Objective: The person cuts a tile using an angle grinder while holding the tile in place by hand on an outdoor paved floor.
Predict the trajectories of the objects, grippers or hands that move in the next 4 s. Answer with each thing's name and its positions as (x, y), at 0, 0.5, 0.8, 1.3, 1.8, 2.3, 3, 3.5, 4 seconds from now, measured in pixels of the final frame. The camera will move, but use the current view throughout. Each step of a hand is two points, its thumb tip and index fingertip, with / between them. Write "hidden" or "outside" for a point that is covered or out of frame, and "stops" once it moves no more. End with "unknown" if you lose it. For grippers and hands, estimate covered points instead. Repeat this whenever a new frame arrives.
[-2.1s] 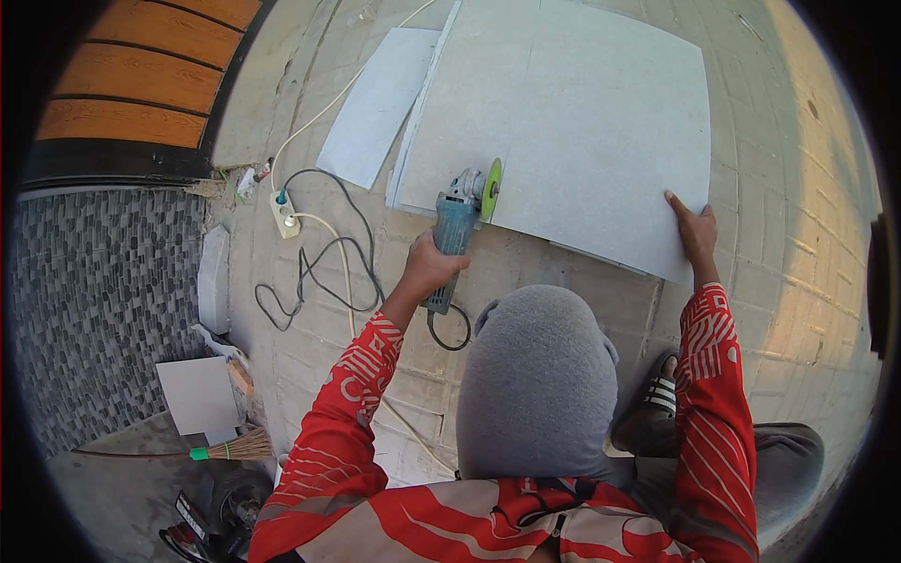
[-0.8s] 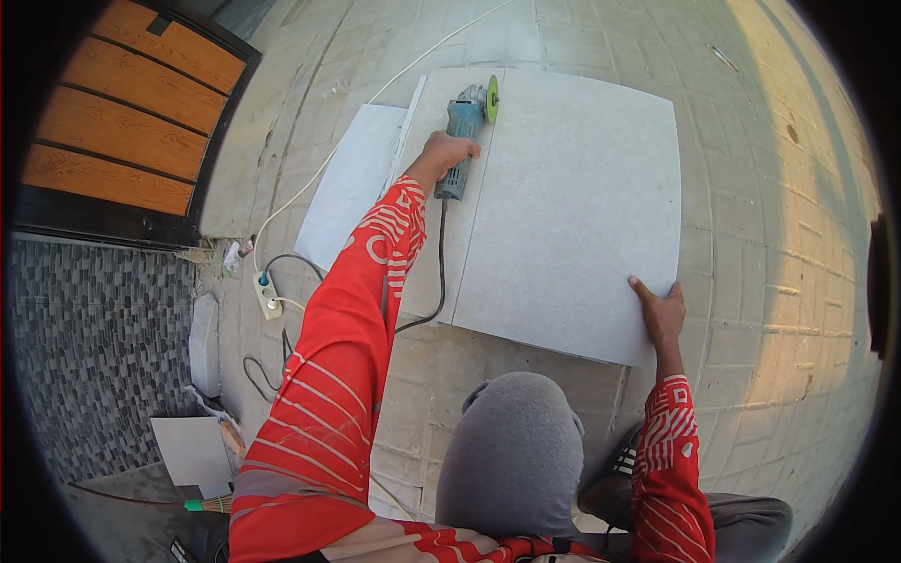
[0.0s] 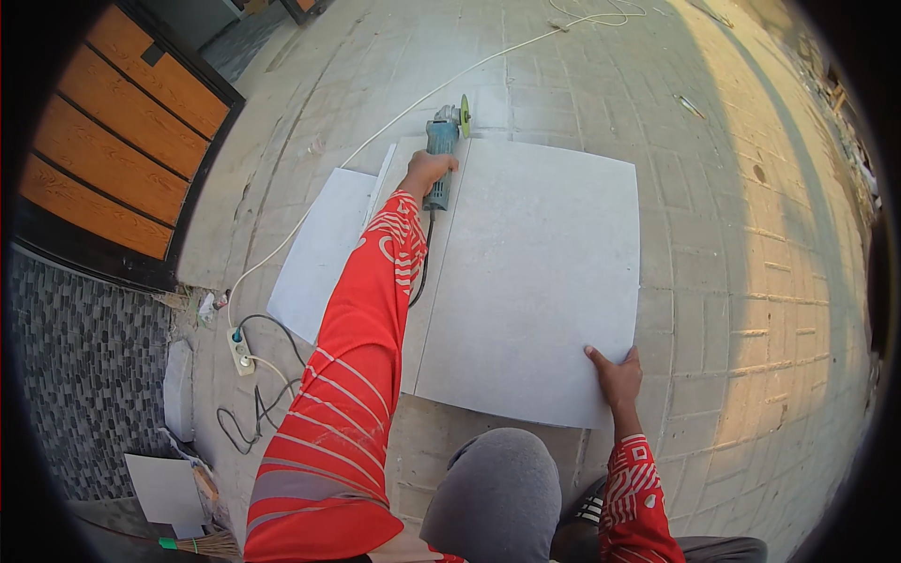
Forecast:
teal corded angle grinder with green disc: (442, 149) (378, 183) (306, 215) (364, 188) (441, 137) (451, 140) stops
left hand: (453, 161)/(439, 161) (395, 191)/(390, 193) (324, 226)/(322, 228) (379, 201)/(376, 203) (452, 147)/(447, 148) (466, 149)/(459, 151) stops
right hand: (590, 345)/(621, 345) (586, 330)/(620, 331) (581, 301)/(614, 312) (599, 296)/(628, 310) (613, 304)/(637, 315) stops

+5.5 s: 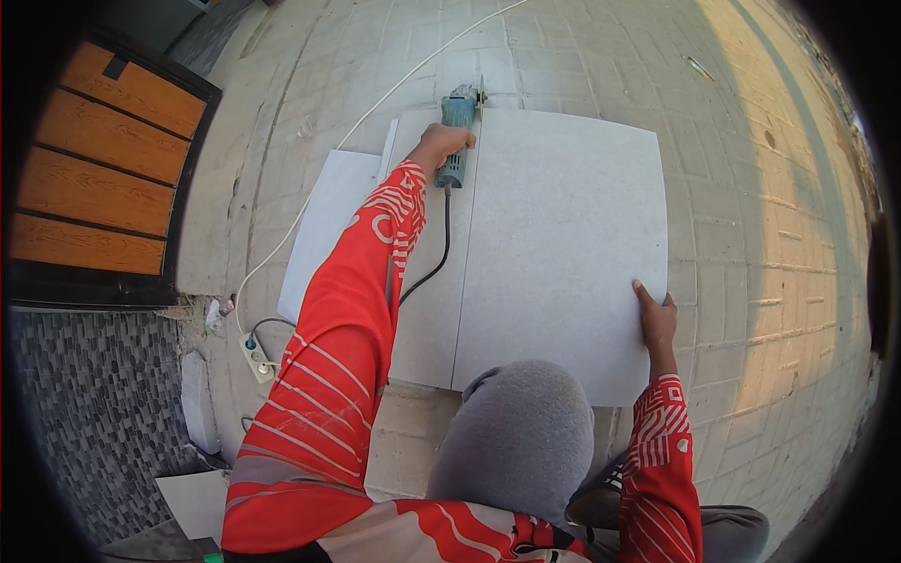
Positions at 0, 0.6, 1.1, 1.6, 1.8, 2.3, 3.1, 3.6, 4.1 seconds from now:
teal corded angle grinder with green disc: (456, 127) (458, 130) (456, 133) (455, 134) (456, 134) (453, 136) (455, 142) stops
left hand: (471, 140)/(460, 140) (472, 145)/(459, 146) (471, 146)/(458, 148) (471, 146)/(460, 147) (473, 148)/(462, 149) (471, 151)/(462, 151) (471, 155)/(460, 155) (469, 159)/(458, 160) (468, 162)/(456, 163)

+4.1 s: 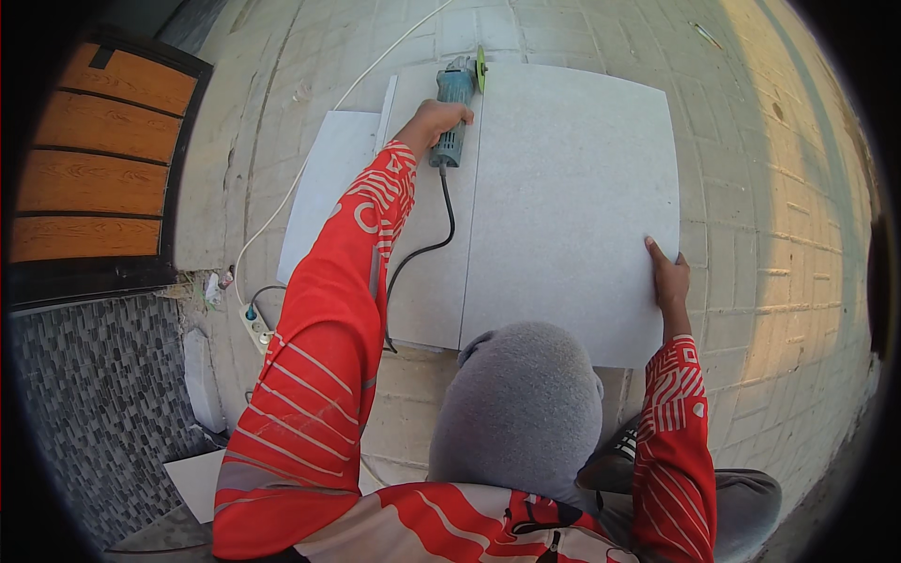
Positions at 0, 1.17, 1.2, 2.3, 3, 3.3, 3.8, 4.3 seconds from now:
teal corded angle grinder with green disc: (453, 103) (453, 110) (453, 110) (451, 116) (449, 121) (450, 123) (446, 126) (447, 130)
left hand: (471, 117)/(457, 118) (470, 124)/(457, 124) (469, 124)/(457, 125) (467, 132)/(456, 132) (466, 136)/(455, 136) (465, 140)/(455, 139) (464, 144)/(451, 144) (465, 147)/(450, 148)

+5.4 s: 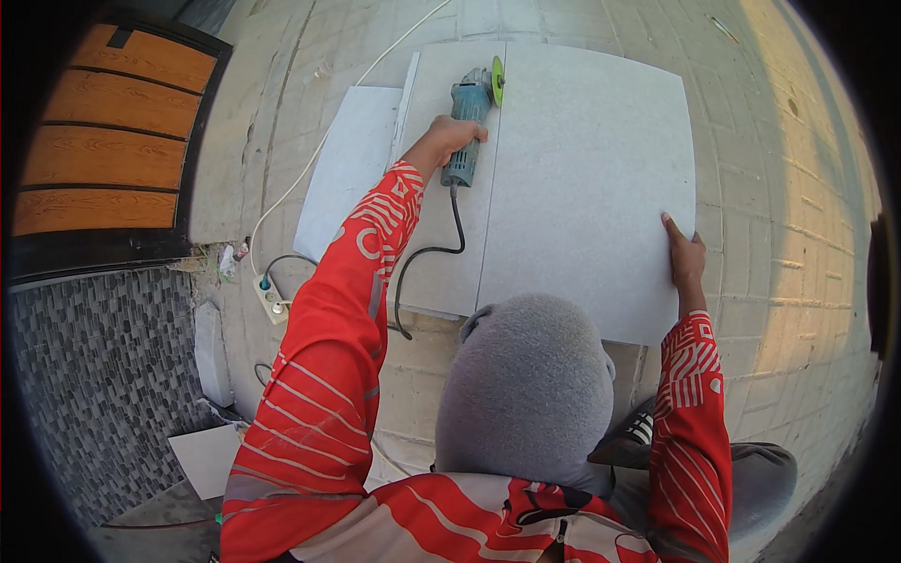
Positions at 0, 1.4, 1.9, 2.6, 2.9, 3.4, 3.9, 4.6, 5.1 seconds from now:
teal corded angle grinder with green disc: (467, 117) (468, 127) (466, 130) (465, 135) (467, 137) (464, 140) (465, 144) (464, 150) (461, 154)
left hand: (485, 135)/(471, 135) (483, 145)/(470, 145) (482, 149)/(469, 147) (482, 154)/(468, 154) (482, 157)/(468, 155) (481, 160)/(466, 158) (481, 164)/(468, 162) (480, 169)/(466, 167) (480, 176)/(466, 171)

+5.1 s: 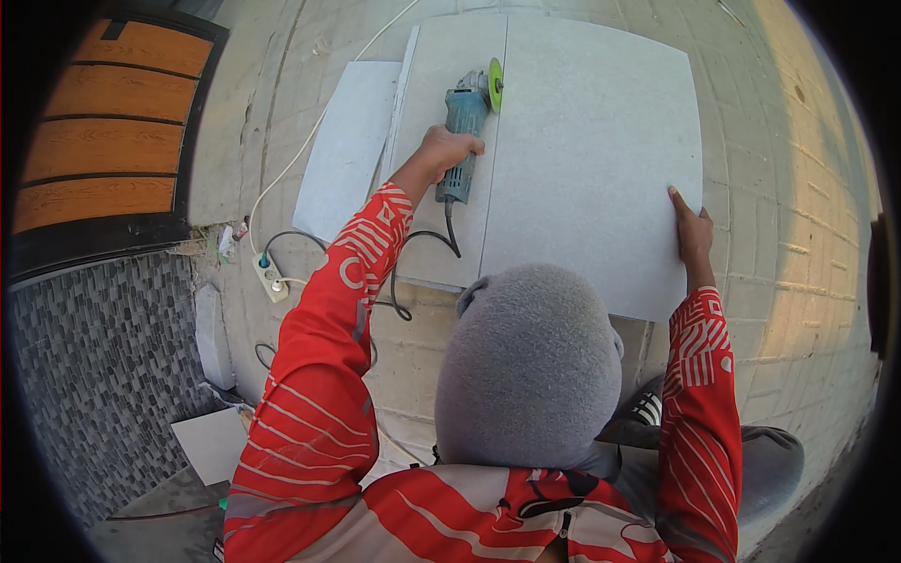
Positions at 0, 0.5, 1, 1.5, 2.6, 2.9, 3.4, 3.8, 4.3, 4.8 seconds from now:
teal corded angle grinder with green disc: (463, 125) (464, 127) (464, 132) (464, 135) (460, 142) (461, 146) (459, 149) (459, 150) (458, 151) (442, 156)
left hand: (482, 147)/(468, 143) (481, 149)/(468, 147) (481, 154)/(467, 153) (480, 158)/(468, 157) (478, 165)/(465, 160) (477, 168)/(464, 164) (475, 173)/(463, 169) (475, 173)/(462, 170) (470, 176)/(456, 171) (465, 175)/(447, 168)

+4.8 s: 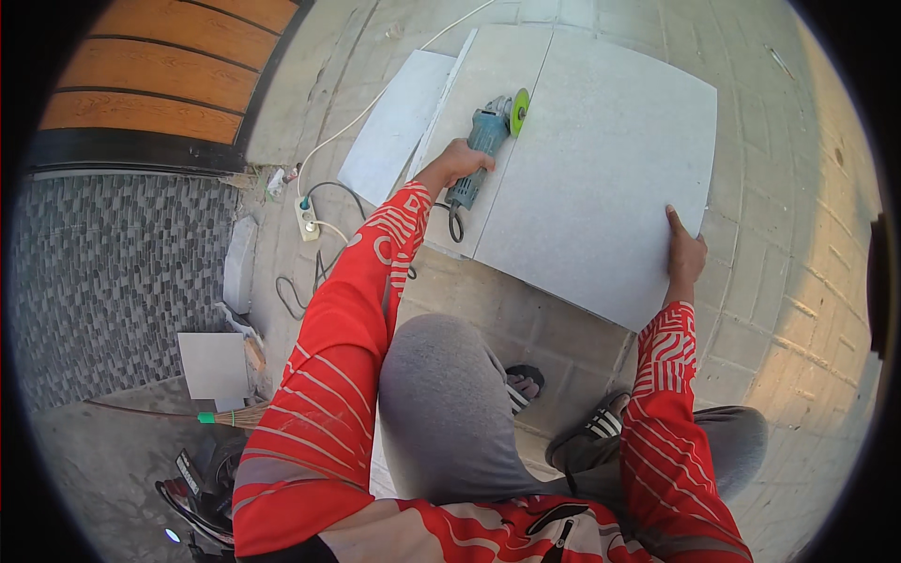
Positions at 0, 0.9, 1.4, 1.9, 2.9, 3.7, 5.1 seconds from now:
teal corded angle grinder with green disc: (484, 144) (505, 143) (497, 147) (498, 150) (498, 152) (493, 153) (491, 161)
left hand: (500, 164)/(488, 155) (513, 165)/(499, 159) (509, 170)/(497, 163) (509, 174)/(495, 168) (505, 176)/(497, 171) (510, 175)/(502, 169) (501, 184)/(493, 178)
right hand: (674, 207)/(700, 236) (687, 232)/(705, 258) (687, 232)/(706, 256) (688, 232)/(708, 256) (405, 292)/(428, 256) (457, 375)/(446, 342) (684, 257)/(696, 271)

